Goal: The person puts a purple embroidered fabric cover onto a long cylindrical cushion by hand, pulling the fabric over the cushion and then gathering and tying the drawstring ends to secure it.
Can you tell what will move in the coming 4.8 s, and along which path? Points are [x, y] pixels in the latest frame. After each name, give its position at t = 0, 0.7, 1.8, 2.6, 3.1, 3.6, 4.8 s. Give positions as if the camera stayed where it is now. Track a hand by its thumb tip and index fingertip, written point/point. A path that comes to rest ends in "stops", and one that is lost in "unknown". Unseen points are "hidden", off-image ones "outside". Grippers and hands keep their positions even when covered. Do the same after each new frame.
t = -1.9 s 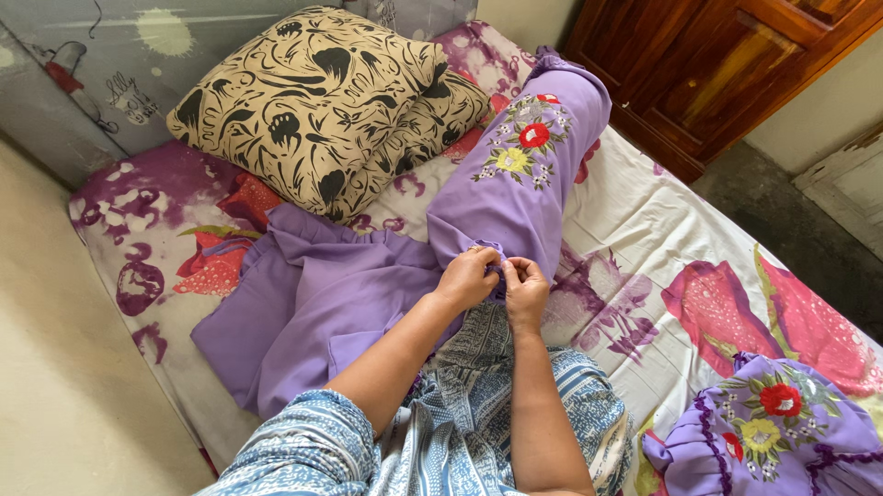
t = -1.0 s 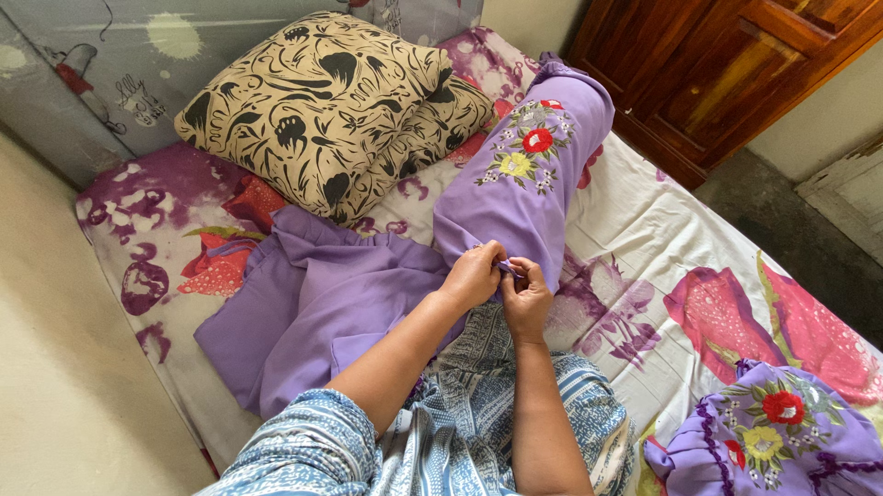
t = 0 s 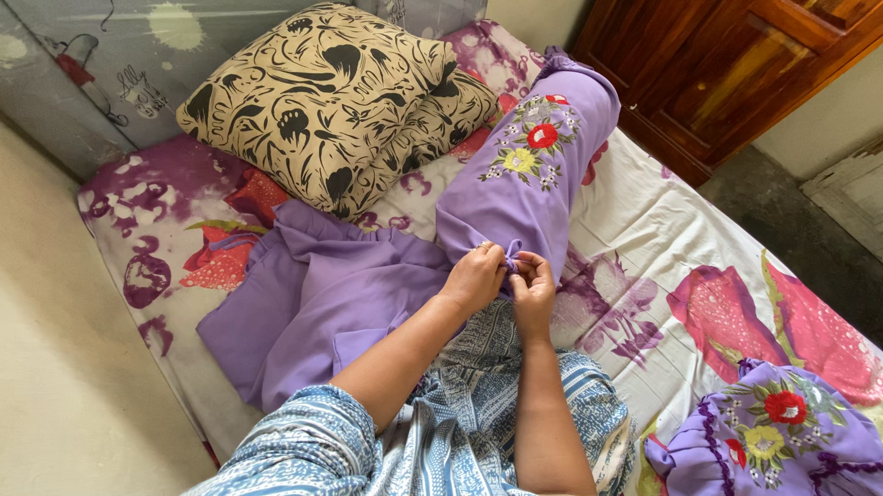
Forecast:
bolster cushion in purple embroidered cover: [530, 163] [528, 164] [529, 167] [527, 169] [526, 173] [527, 169] [642, 207]
left hand: [502, 267]/[499, 261] [504, 280]/[497, 275] [511, 305]/[509, 300] [497, 320]/[490, 315] [493, 262]/[486, 240] [490, 270]/[480, 228] [518, 246]/[515, 230]
right hand: [514, 274]/[520, 255] [520, 274]/[517, 265] [529, 272]/[526, 270] [532, 273]/[539, 261] [505, 278]/[504, 272] [519, 230]/[550, 218] [721, 262]/[704, 243]

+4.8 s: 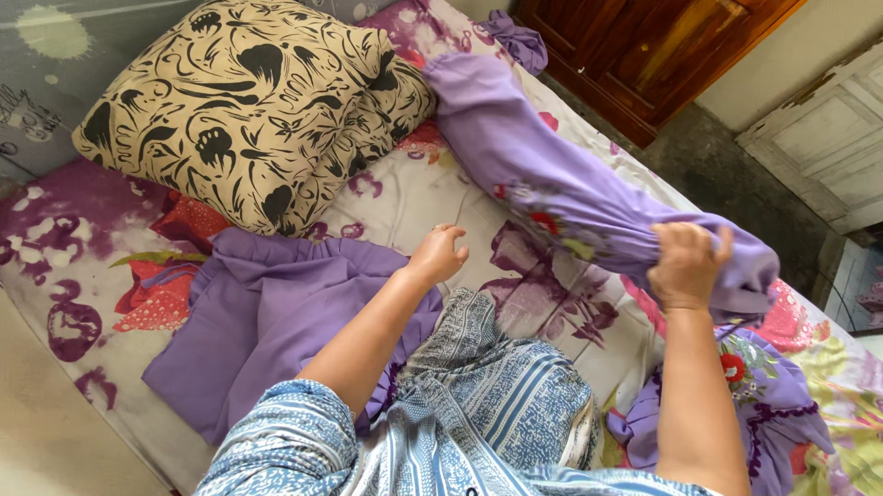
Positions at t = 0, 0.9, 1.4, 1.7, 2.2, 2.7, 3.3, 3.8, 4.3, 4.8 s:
bolster cushion in purple embroidered cover: [586, 200] [595, 204] [576, 231] [577, 269] [484, 234] [449, 244] [455, 264] [456, 258] [469, 260] [469, 258]
left hand: [466, 250]/[462, 232] [492, 254]/[489, 240] [527, 229]/[524, 182] [530, 284]/[531, 196] [458, 266]/[447, 257] [435, 248]/[428, 202] [415, 273]/[421, 265] [417, 219]/[408, 202] [440, 254]/[448, 251] [443, 240]/[442, 235]
right hand: [661, 253]/[645, 235] [593, 226]/[606, 218] [610, 284]/[617, 277] [647, 262]/[662, 252] [515, 170]/[515, 161] [476, 212]/[488, 199] [509, 272]/[501, 263] [447, 223]/[462, 198] [494, 199]/[502, 179] [497, 240]/[495, 237]

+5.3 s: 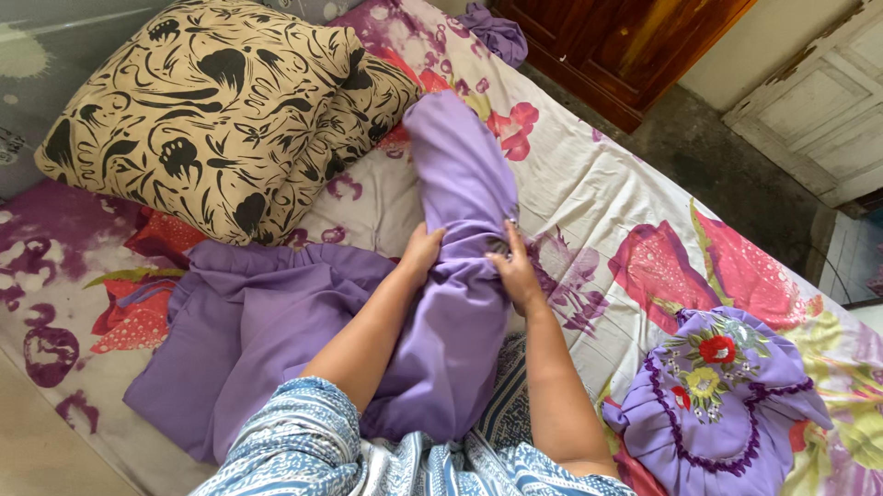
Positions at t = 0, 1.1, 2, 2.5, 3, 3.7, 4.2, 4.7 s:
bolster cushion in purple embroidered cover: [465, 262] [460, 268] [469, 274] [462, 281] stops
left hand: [442, 228]/[441, 227] [433, 238]/[434, 229] [433, 260]/[433, 258] [431, 278]/[432, 268] [445, 249]/[442, 227] [473, 280]/[449, 231] [470, 284]/[445, 233] [461, 290]/[425, 240]
right hand: [482, 253]/[505, 218] [466, 243]/[491, 217] [511, 256]/[521, 240] [489, 249]/[488, 239] [452, 270]/[456, 267] [505, 264]/[505, 249] [510, 289]/[505, 283] [464, 285]/[491, 254]

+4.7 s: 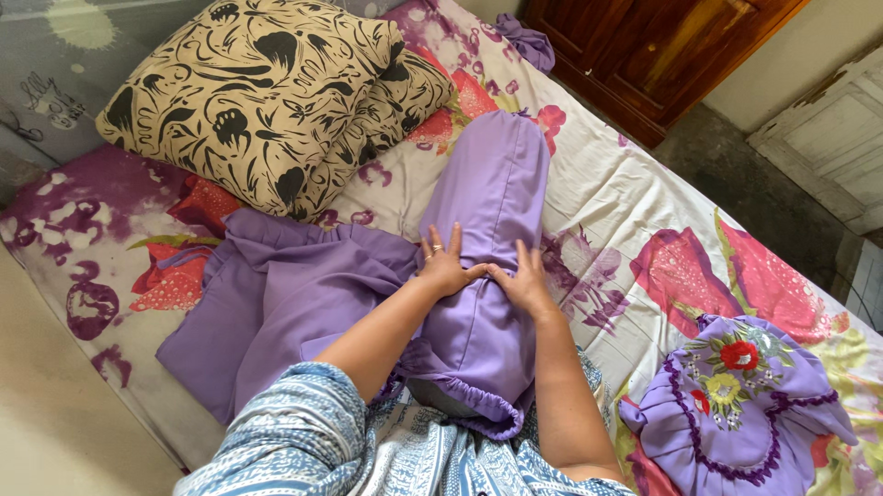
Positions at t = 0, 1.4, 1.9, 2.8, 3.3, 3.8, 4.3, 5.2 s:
bolster cushion in purple embroidered cover: [484, 265] [501, 197] [507, 197] [499, 206] [504, 188] [497, 183] [476, 182] [467, 163]
left hand: [489, 272]/[456, 224] [506, 264]/[483, 213] [499, 282]/[472, 227] [487, 298]/[449, 244] [484, 229]/[448, 219] [479, 203]/[464, 181] [457, 244]/[436, 203] [437, 220]/[418, 203]
right hand: [491, 268]/[518, 242] [508, 216]/[545, 198] [509, 229]/[505, 223] [525, 253]/[531, 269] [516, 201]/[515, 215] [472, 231]/[476, 236] [495, 245]/[502, 238] [485, 211]/[505, 205]

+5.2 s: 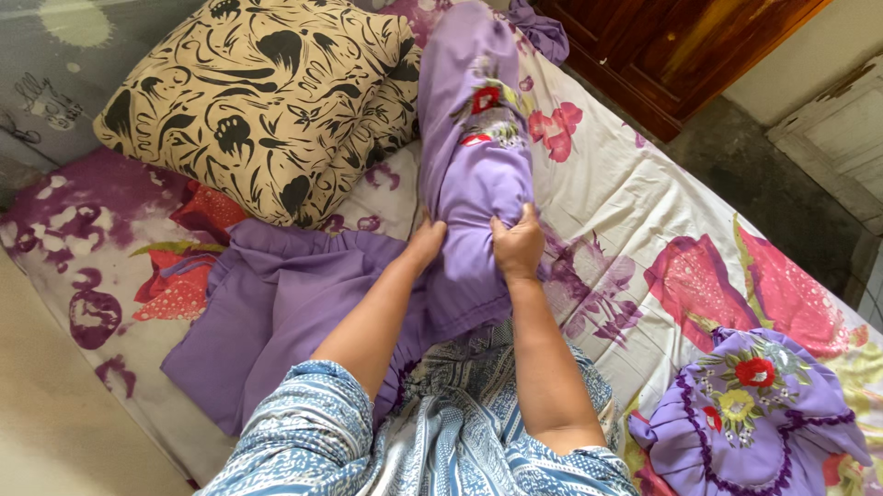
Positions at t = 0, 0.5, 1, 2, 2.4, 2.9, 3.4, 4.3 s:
bolster cushion in purple embroidered cover: [475, 165] [472, 173] [476, 184] [479, 184] [477, 162] [482, 142] [483, 158] [481, 158]
left hand: [442, 223]/[423, 204] [495, 216]/[484, 179] [489, 258]/[490, 231] [496, 322]/[477, 244] [483, 273]/[498, 215] [467, 249]/[483, 202] [459, 282]/[426, 236] [437, 205]/[435, 191]
right hand: [493, 217]/[514, 210] [448, 271]/[469, 240] [509, 217]/[504, 190] [509, 261]/[523, 240] [518, 240]/[522, 220] [517, 228]/[519, 218] [484, 261]/[501, 247] [568, 274]/[592, 246]

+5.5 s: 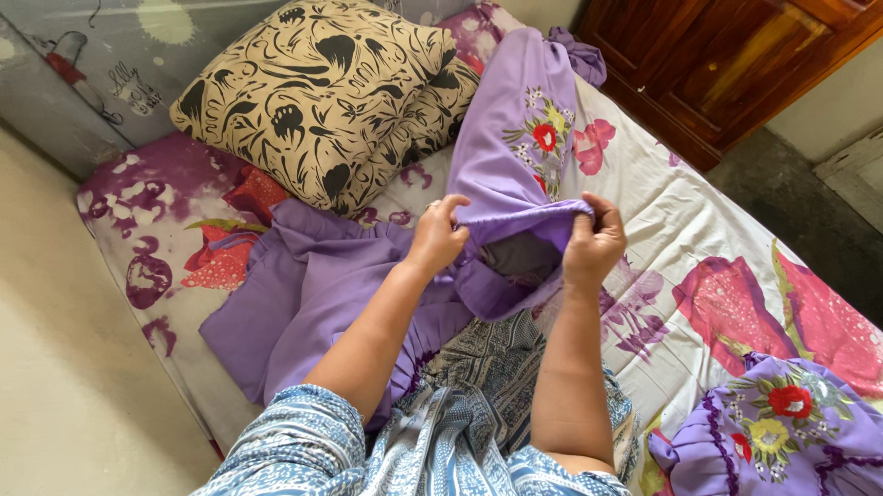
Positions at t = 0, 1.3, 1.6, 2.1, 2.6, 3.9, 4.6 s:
bolster cushion in purple embroidered cover: [510, 172] [511, 158] [506, 148] [506, 163] [502, 166] [504, 158] [506, 158]
left hand: [463, 232]/[466, 207] [474, 267]/[462, 270] [487, 243]/[483, 256] [465, 229]/[471, 236] [494, 306]/[477, 315] [493, 241]/[482, 234] [487, 259]/[469, 249]
right hand: [583, 207]/[584, 195] [484, 266]/[516, 217] [482, 262]/[501, 237] [505, 272]/[528, 265] [541, 262]/[533, 250] [479, 272]/[484, 265] [479, 276]/[474, 279]

